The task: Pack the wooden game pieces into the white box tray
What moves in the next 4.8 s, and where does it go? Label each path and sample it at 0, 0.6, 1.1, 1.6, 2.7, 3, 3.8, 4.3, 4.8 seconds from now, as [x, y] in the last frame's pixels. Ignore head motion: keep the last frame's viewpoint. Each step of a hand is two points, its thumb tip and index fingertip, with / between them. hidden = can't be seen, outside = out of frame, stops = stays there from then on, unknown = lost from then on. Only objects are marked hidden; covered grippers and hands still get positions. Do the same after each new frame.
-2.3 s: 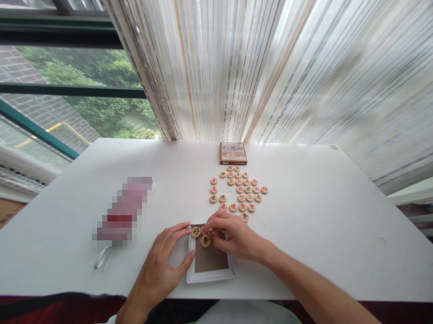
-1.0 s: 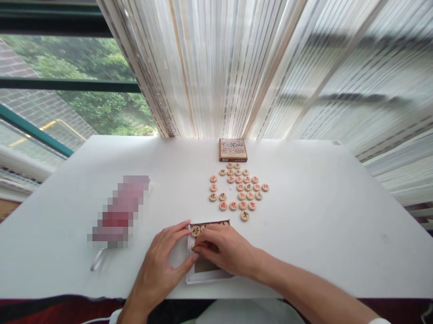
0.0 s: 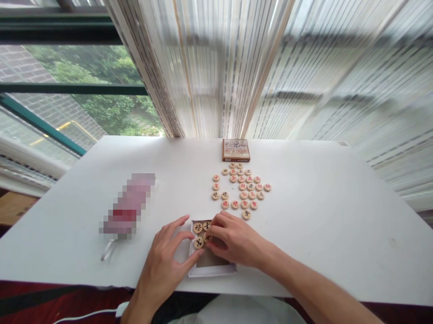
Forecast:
left hand: [196, 247]/[193, 239] [192, 245]/[198, 235] [192, 243]/[197, 233] [205, 167]/[203, 155] [224, 198]/[229, 197] [224, 199]/[229, 200] [228, 193]/[231, 190] [228, 199]/[231, 191] [226, 199]/[228, 189]
right hand: [210, 242]/[208, 240] [211, 241]/[213, 239] [211, 240]/[214, 238] [242, 191]/[240, 194] [243, 188]/[241, 191] [242, 189]/[240, 192] [241, 190]/[239, 194] [233, 193]/[234, 193] [233, 194]/[233, 192]

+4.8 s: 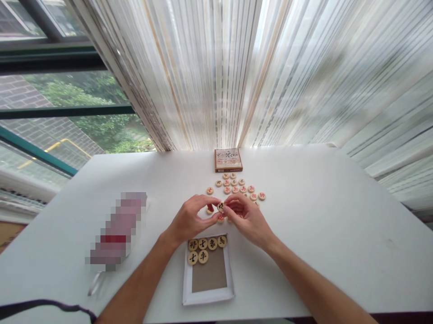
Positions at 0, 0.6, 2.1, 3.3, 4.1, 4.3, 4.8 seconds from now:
round wooden piece with black 炮 character: [221, 207] [220, 206] [209, 255] stops
left hand: [219, 214]/[221, 203] [218, 214]/[221, 201] [208, 206]/[207, 206] [207, 205]/[207, 205] [205, 203]/[205, 204] [205, 203]/[205, 204] [204, 208]/[202, 209]
right hand: [225, 208]/[225, 205] [222, 211]/[219, 200] [213, 258]/[207, 261] [215, 255]/[218, 262] [218, 258]/[219, 259] [219, 257]/[220, 259] [228, 236]/[227, 242]

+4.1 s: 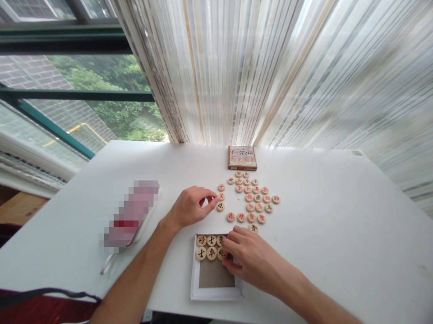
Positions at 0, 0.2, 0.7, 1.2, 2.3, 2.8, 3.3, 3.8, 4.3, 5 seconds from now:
round wooden piece with black 炮 character: [221, 206] [221, 206] [221, 206] [221, 206] [223, 206] [232, 214] [230, 210] [231, 208] [232, 206] [234, 209]
left hand: [218, 200]/[217, 200] [217, 200]/[217, 200] [216, 204]/[213, 205] [220, 210]/[223, 206] [224, 212]/[224, 205] [231, 220]/[235, 211] [228, 217]/[231, 204] [228, 215]/[232, 203] [228, 214]/[233, 202] [228, 212]/[233, 207]
right hand: [227, 257]/[229, 259] [228, 256]/[230, 258] [240, 236]/[239, 243] [250, 213]/[253, 220] [253, 204]/[251, 199] [235, 213]/[236, 215] [235, 213]/[234, 209] stops

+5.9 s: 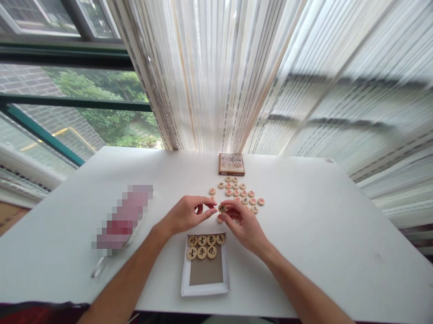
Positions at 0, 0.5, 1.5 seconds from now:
round wooden piece with black 炮 character: [222, 208] [218, 216] [235, 244]
left hand: [214, 212]/[217, 207] [192, 260]/[197, 238] [209, 252]/[212, 237]
right hand: [223, 215]/[221, 206] [219, 221]/[217, 215] [233, 247]/[234, 239]

